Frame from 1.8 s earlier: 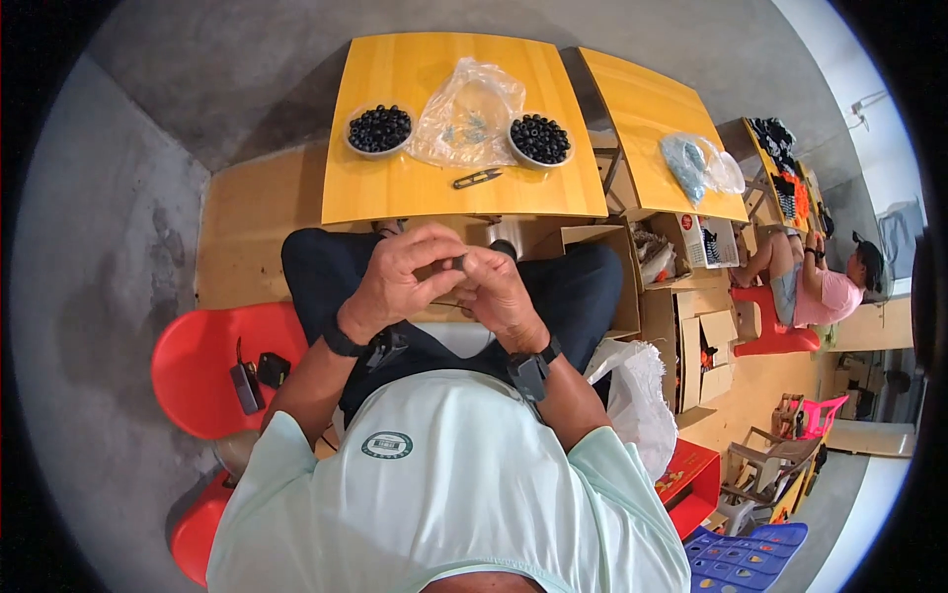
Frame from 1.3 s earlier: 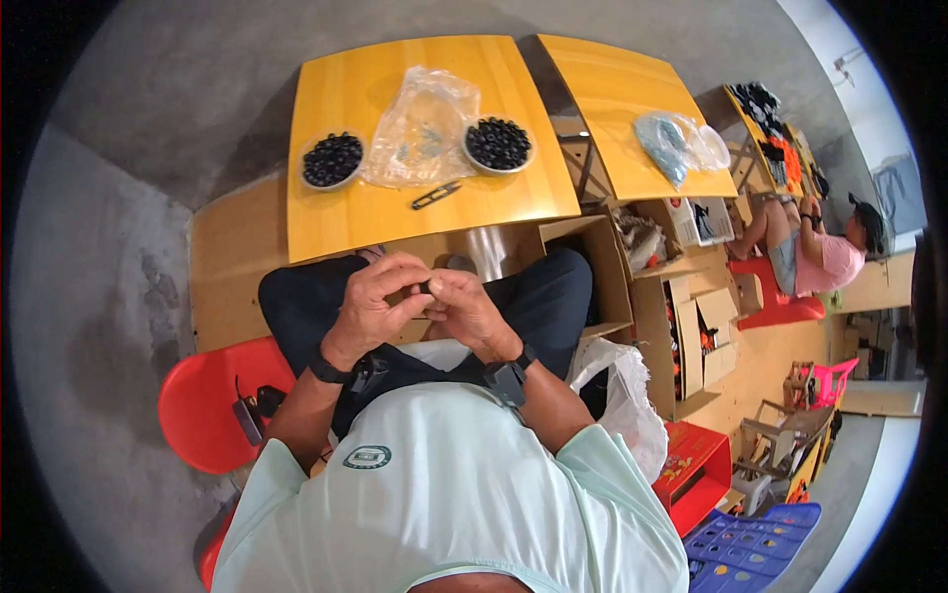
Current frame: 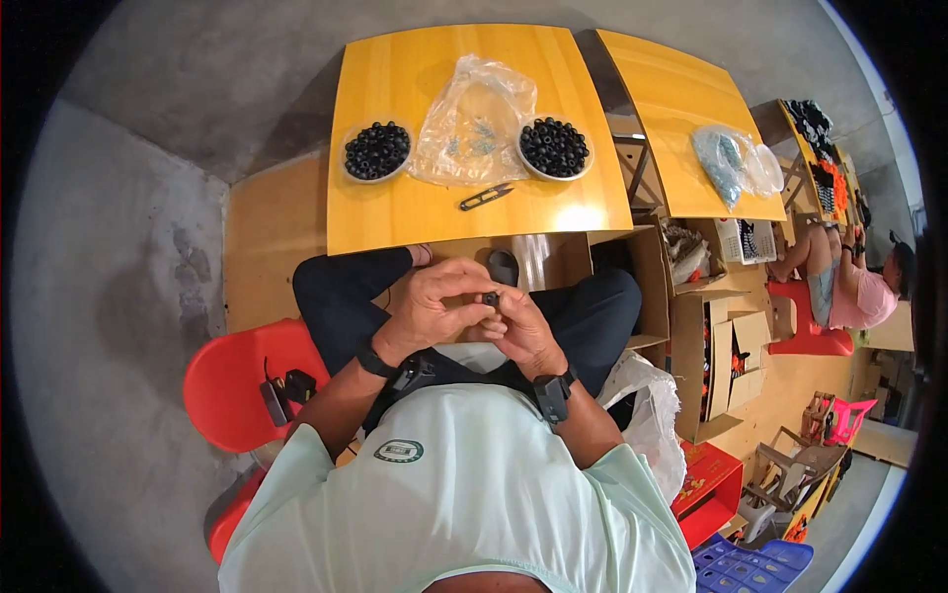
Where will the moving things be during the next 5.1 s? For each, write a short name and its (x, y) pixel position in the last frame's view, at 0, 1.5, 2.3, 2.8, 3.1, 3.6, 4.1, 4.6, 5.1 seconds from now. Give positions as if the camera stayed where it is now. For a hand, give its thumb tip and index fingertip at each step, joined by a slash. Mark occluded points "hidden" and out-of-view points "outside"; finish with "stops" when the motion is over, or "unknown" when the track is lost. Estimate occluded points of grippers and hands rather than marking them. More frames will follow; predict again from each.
left hand: (487, 312)/(492, 289) (412, 197)/(407, 201) stops
right hand: (507, 295)/(477, 302) (669, 270)/(666, 266) (554, 168)/(553, 169) (482, 164)/(478, 157) (474, 166)/(472, 164) (466, 160)/(474, 160) (476, 161)/(483, 161) (479, 162)/(479, 148) (458, 181)/(455, 166)

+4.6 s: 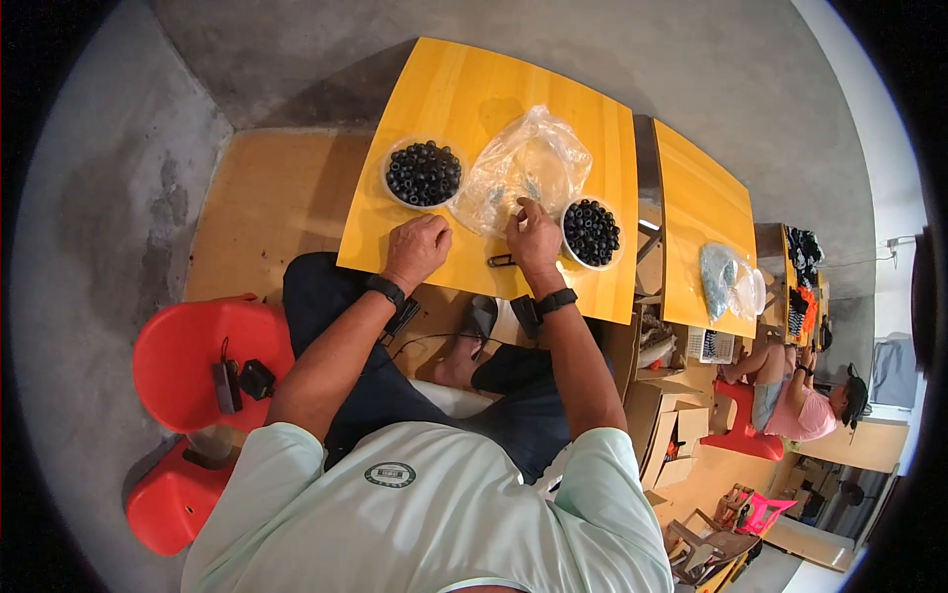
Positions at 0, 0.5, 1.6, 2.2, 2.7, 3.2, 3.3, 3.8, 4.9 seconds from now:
right hand: (515, 217)/(520, 203) (490, 230)/(493, 215) (511, 232)/(506, 228) (507, 240)/(498, 227) (479, 241)/(478, 241) (465, 239)/(471, 237) (469, 240)/(474, 236) (510, 256)/(512, 253) (470, 241)/(475, 242)

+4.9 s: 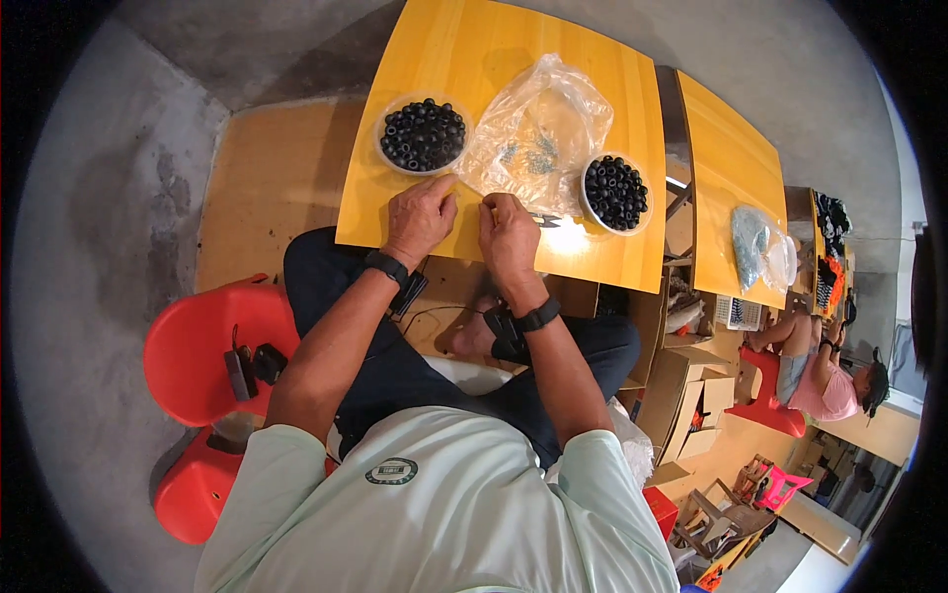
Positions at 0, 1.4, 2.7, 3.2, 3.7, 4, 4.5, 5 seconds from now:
black plastic ring cap: hidden (477, 157) (508, 243) (500, 243) (489, 261) (491, 278) (502, 289) (511, 290)
small black plastic insert: hidden hidden hidden (406, 115) (486, 248) (494, 280) (476, 262) (461, 221)
left hand: (452, 196)/(453, 180) (453, 199)/(453, 191) (415, 127)/(415, 116) (408, 122)/(409, 113) (468, 247)/(472, 235) (480, 281)/(484, 269) (464, 260)/(465, 250) (450, 217)/(449, 205)
right hand: (482, 206)/(488, 207) (473, 161)/(479, 160) (508, 242)/(506, 245) (499, 244)/(500, 248) (485, 268)/(488, 262) (486, 291)/(493, 280) (497, 300)/(498, 285) (510, 298)/(505, 285)

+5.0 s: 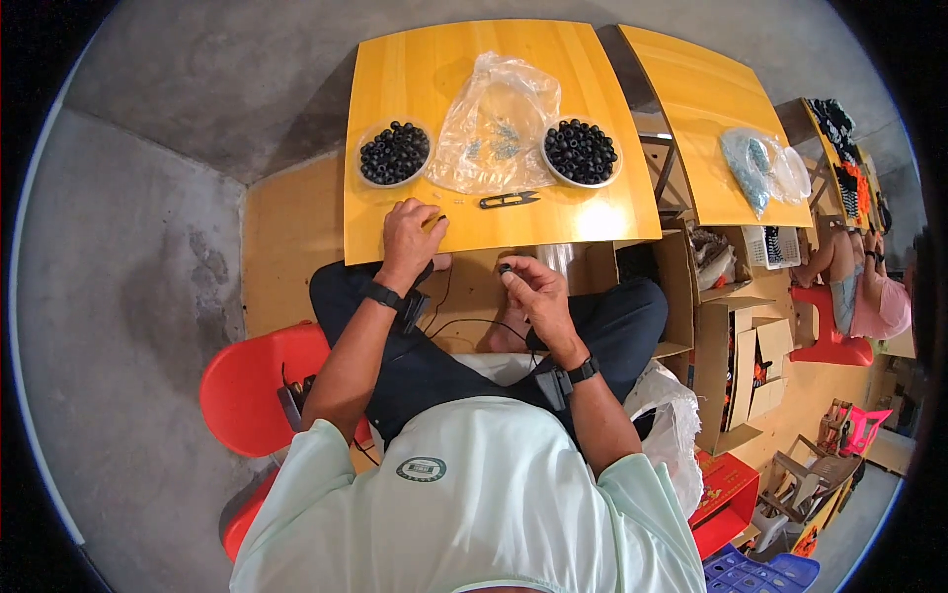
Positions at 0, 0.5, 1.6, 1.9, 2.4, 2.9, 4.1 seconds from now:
black plastic ring cap: (504, 268) (509, 269) (489, 279) (489, 283) (489, 292) (495, 306) (502, 298)
left hand: (440, 220)/(436, 211) (434, 196)/(436, 190) (478, 283)/(480, 273) (476, 291)/(480, 280) (477, 298)/(479, 284) (484, 313)/(497, 293) (440, 216)/(437, 207)
right hand: (504, 275)/(498, 265) (512, 275)/(503, 263) (489, 287)/(483, 273) (487, 289)/(480, 279) (491, 297)/(483, 289) (502, 306)/(481, 301) (513, 299)/(495, 301)

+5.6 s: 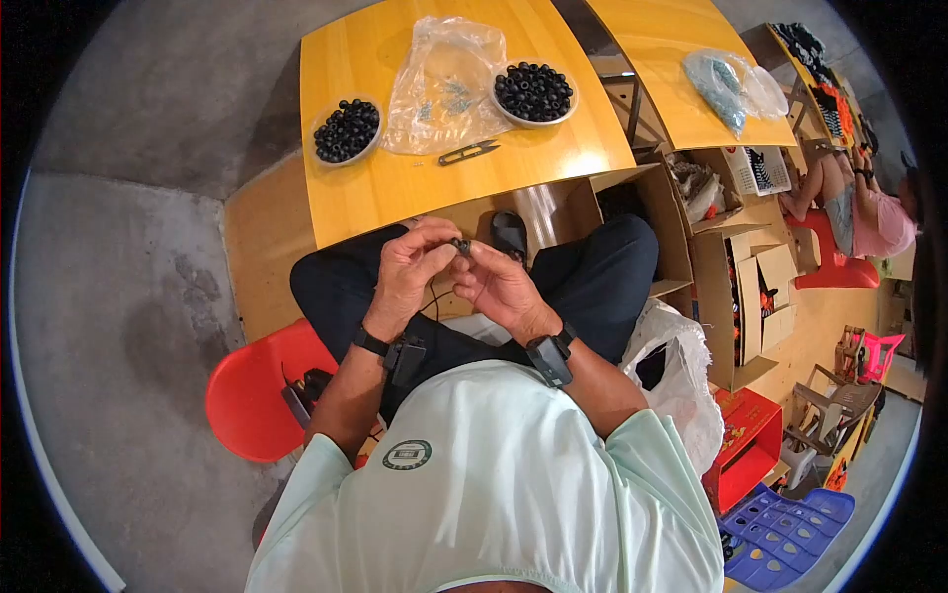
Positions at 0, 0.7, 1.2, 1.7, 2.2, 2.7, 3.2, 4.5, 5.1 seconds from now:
black plastic ring cap: (465, 248) (466, 248) (463, 246) (468, 252) (474, 259) stops
small black plastic insert: (455, 243) (459, 246) (456, 246) (460, 252) (465, 259) stops
left hand: (449, 252)/(455, 239) (456, 254)/(458, 240) (459, 252)/(457, 238) (458, 260)/(457, 247) (471, 269)/(465, 247) stops
right hand: (478, 245)/(460, 248) (477, 246)/(463, 251) (474, 245)/(457, 249) (470, 249)/(453, 261) (484, 248)/(458, 267) (486, 253)/(461, 271) (486, 249)/(459, 265) (490, 247)/(462, 266) (490, 246)/(468, 268)

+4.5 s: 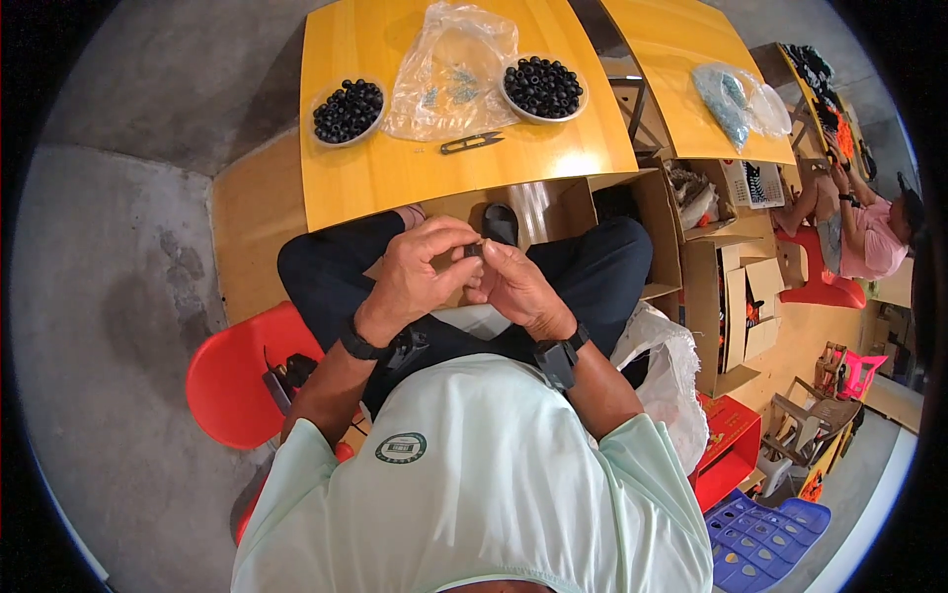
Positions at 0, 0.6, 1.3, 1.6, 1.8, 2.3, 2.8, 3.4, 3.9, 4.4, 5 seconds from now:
left hand: (474, 264)/(474, 240) (472, 262)/(470, 240) (473, 259)/(475, 243) (476, 259)/(478, 241) (478, 259)/(480, 238) (483, 262)/(485, 246) (491, 260)/(495, 235) (488, 243)/(484, 252) (482, 232)/(486, 241) (475, 248)/(476, 222) (476, 258)/(474, 233)
right hand: (490, 240)/(460, 258) (490, 239)/(466, 259) (492, 245)/(466, 256) (494, 242)/(468, 254) (497, 238)/(470, 250) (498, 243)/(468, 254) (508, 231)/(480, 246) (473, 255)/(461, 270) (473, 248)/(460, 262) (491, 222)/(466, 237) (485, 234)/(463, 248)

